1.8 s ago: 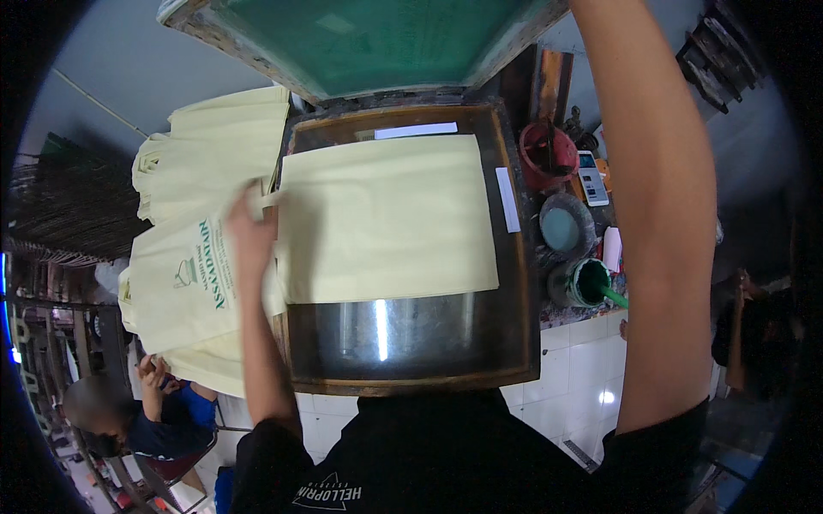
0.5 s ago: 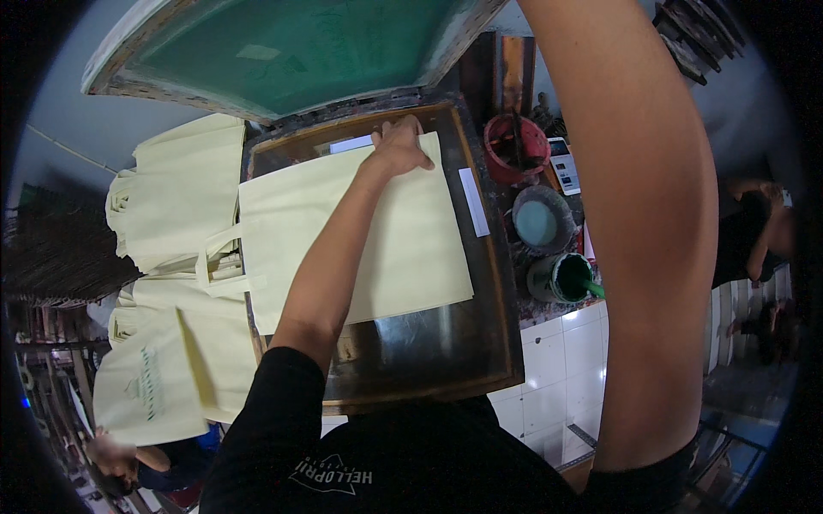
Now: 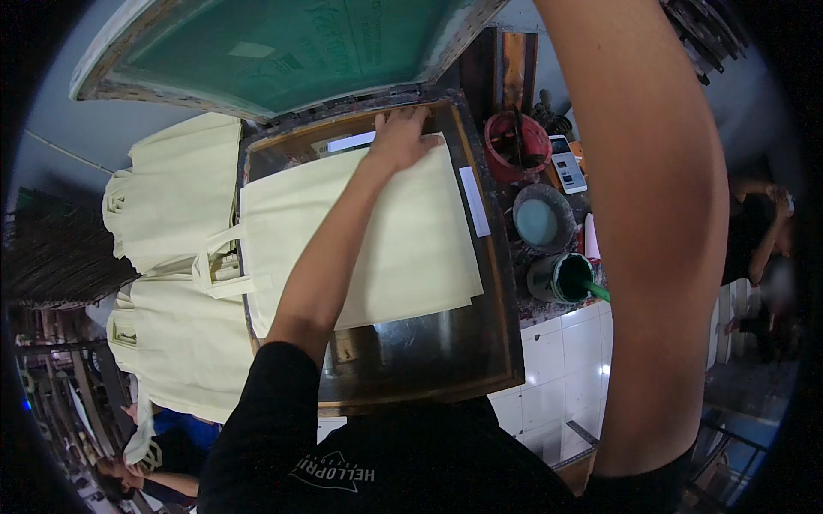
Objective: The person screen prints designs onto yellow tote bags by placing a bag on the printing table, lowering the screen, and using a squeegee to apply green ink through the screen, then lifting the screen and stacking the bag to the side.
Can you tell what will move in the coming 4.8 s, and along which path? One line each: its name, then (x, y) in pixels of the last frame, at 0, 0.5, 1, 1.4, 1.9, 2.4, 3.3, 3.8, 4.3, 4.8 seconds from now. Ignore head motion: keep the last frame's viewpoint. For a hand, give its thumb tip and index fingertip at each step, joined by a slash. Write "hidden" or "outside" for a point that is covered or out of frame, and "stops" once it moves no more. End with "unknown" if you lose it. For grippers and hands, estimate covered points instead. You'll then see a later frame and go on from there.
green printing screen frame: hidden hidden (284, 57) (332, 242) (358, 225) (368, 228) (338, 240) (338, 240) (342, 210) (324, 54)
metal squeegee: hidden hidden hidden (321, 260) (368, 317) (345, 148) (345, 187) (365, 313) (330, 301) outside
yellow tote bag: (363, 231) (366, 229) (367, 224) (326, 236) (262, 257) (262, 257) (262, 257) (262, 257) (307, 238) (359, 218)
left hand: (441, 151)/(429, 124) (464, 188)/(437, 142) (468, 174)/(433, 127) (346, 340)/(360, 328) (379, 348)/(387, 356) (371, 352)/(385, 351) (320, 194)/(310, 185) (337, 328)/(327, 314) (290, 345)/(185, 320) (276, 274)/(255, 249)

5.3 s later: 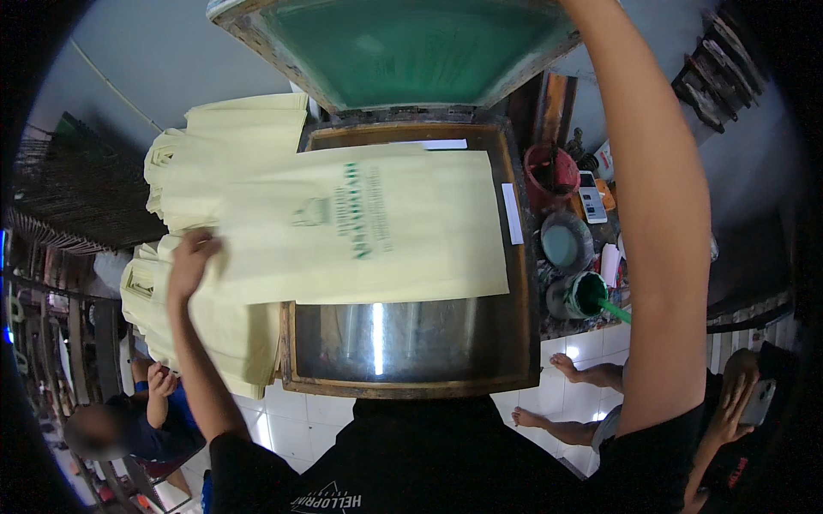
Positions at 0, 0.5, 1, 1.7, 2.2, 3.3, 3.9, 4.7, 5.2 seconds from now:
green printing screen frame: (405, 45) (399, 51) (382, 54) (407, 70) (416, 216) (414, 216) (414, 216) (414, 216) (407, 193)
metal squeegee: hidden hidden hidden hidden (411, 270) (400, 124) (398, 152) (403, 297) (400, 253)
yellow tote bag: (328, 225) (201, 278) (201, 278) hidden hidden hidden hidden hidden hidden
yellow tote bag: (457, 229) (457, 229) (436, 227) (417, 226) (312, 234) stops
left hand: (214, 243)/(213, 243) (375, 200)/(358, 172) unknown
right hand: outside outside outside outside (439, 276)/(443, 266) (417, 126)/(429, 117) (410, 159)/(442, 148) (429, 301)/(451, 288) (465, 267)/(471, 244)

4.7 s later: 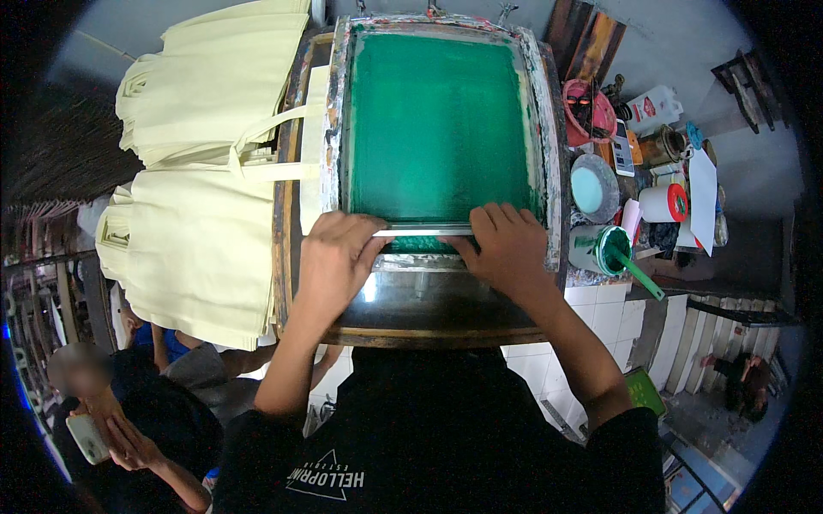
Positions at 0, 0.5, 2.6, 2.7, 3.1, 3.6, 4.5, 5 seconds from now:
green printing screen frame: (440, 135) (446, 107) hidden outside outside outside hidden hidden
metal squeegee: (424, 233) (443, 184) hidden hidden hidden hidden hidden hidden
yellow tote bag: (212, 84) (212, 84) (213, 78) (213, 76) (214, 69) (369, 141) (424, 145) (426, 146)
left hand: (385, 242)/(379, 224) (371, 254)/(230, 187) (241, 118)/(244, 119) (231, 111)/(235, 111) (193, 106)/(200, 109) (462, 237)/(479, 213) (531, 133)/(519, 90) (535, 134)/(519, 89)
right hand: (453, 238)/(480, 225) (523, 212)/(540, 186) unknown

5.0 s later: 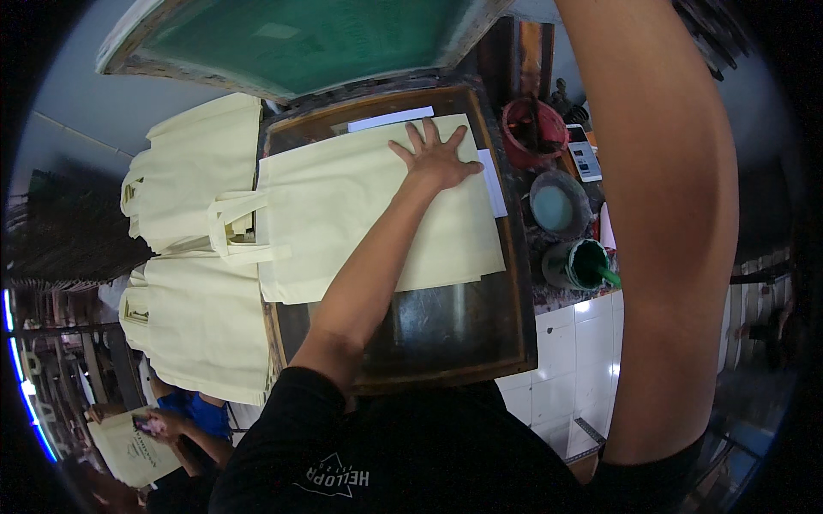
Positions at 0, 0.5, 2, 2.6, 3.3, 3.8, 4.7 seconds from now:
green printing screen frame: hidden (316, 42) (388, 199) (380, 202) (380, 202) (380, 202) (346, 49)
metal squeegee: hidden hidden (375, 209) (367, 107) (367, 182) (385, 293) outside
yellow tote bag: (382, 208) (378, 207) (240, 233) (240, 233) (240, 233) (240, 233) (371, 194)
left hand: (483, 169)/(461, 129) (486, 166)/(460, 121) (395, 332)/(399, 340) (357, 239)/(364, 237) (342, 188)/(335, 180) (357, 307)/(348, 287) (292, 238)/(267, 221)

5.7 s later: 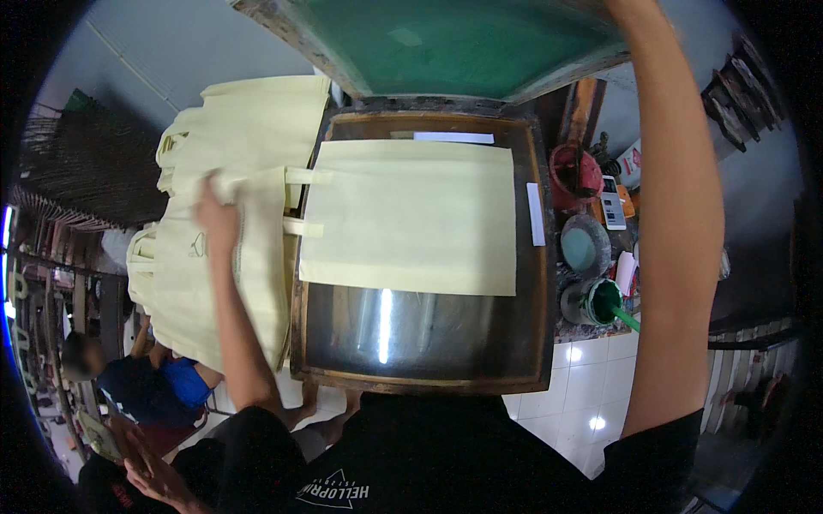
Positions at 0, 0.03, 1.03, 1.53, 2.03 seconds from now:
green printing screen frame: (437, 45) (442, 42) (414, 47) stops
yellow tote bag: (411, 218) (411, 218) (427, 218) stops
left hand: (230, 191)/(207, 176) (273, 183)/(250, 162) (527, 200)/(500, 154) (525, 197)/(499, 151) (524, 196)/(496, 146)

